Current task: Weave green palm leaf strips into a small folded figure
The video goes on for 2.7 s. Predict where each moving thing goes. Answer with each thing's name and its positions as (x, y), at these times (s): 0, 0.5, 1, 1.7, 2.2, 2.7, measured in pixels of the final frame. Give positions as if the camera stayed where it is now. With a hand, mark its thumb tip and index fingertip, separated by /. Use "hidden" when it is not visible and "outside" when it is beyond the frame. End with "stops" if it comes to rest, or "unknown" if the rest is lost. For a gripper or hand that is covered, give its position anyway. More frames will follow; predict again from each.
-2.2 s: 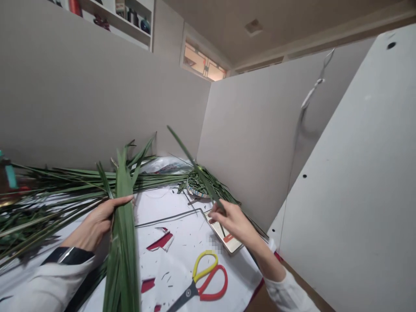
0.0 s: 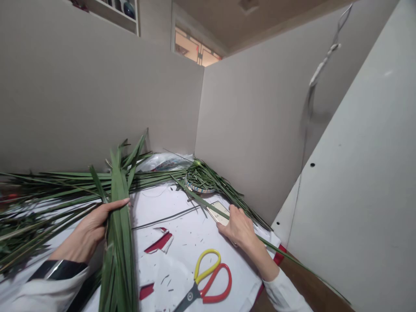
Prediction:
large bundle of green palm leaves: hidden hidden hidden (126, 216) (130, 218) (137, 216)
single long palm leaf strip: (244, 227) (218, 157) (174, 216) (155, 208) stops
right hand: (221, 222)/(228, 213) (222, 172)/(217, 183) (160, 182)/(158, 183) (145, 184)/(143, 184) (143, 183)/(142, 182) (147, 180)/(144, 180)

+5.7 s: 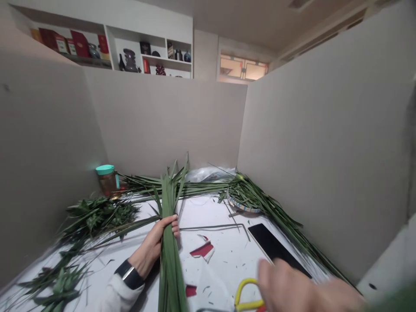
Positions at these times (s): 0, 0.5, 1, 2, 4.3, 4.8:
large bundle of green palm leaves: (170, 240) (168, 242) (167, 240) (181, 245) (175, 247) (184, 245)
pair of thin palm leaf strips: hidden hidden (302, 183) (197, 218) hidden hidden
pair of long palm leaf strips: hidden hidden hidden hidden (219, 195) (190, 218)
left hand: (177, 212)/(180, 215) (172, 213)/(176, 214) (174, 213)/(176, 216) (186, 215)/(190, 224) (173, 214)/(178, 215) (188, 221)/(189, 223)

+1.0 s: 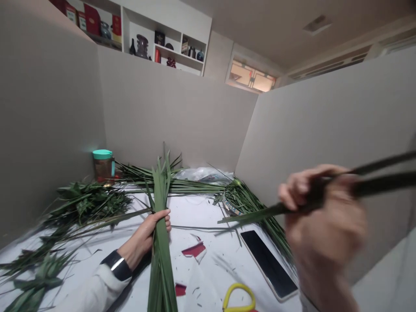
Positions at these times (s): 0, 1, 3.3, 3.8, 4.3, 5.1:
large bundle of green palm leaves: (161, 236) (175, 242) (168, 244) (177, 243) stops
pair of thin palm leaf strips: (318, 195) (196, 217) hidden hidden hidden hidden
pair of long palm leaf strips: hidden hidden (224, 196) (189, 216) (195, 215) (203, 213)
left hand: (171, 209)/(173, 212) (184, 212)/(186, 222) (170, 209)/(174, 212) (184, 218)/(185, 221) (185, 216)/(187, 223) (186, 217)/(187, 226)
right hand: (318, 173)/(297, 182) (186, 219)/(190, 225) (217, 212)/(221, 224) (180, 230)/(184, 230) (188, 226)/(189, 228) (192, 224)/(189, 224)

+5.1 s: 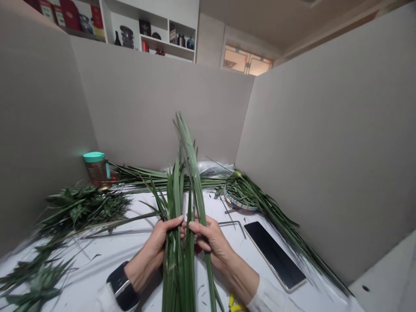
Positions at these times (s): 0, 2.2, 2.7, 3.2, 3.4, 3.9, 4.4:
large bundle of green palm leaves: (176, 240) (168, 234) (167, 235) (171, 230) (172, 228) (175, 235) (175, 247)
small bunch of palm leaf strips: hidden hidden hidden (219, 182) (207, 196) (189, 212) (192, 221)
left hand: (185, 215)/(186, 224) (173, 212)/(176, 216) (171, 210)/(175, 212) unknown

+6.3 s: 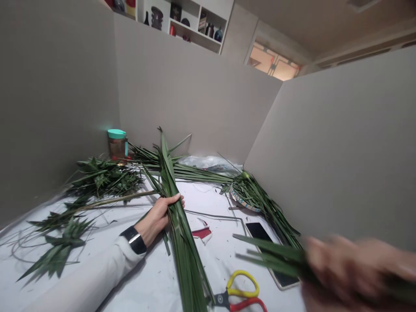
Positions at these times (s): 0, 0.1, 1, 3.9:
large bundle of green palm leaves: hidden (180, 218) (188, 221) (168, 222)
small bunch of palm leaf strips: hidden (311, 213) (205, 196) hidden

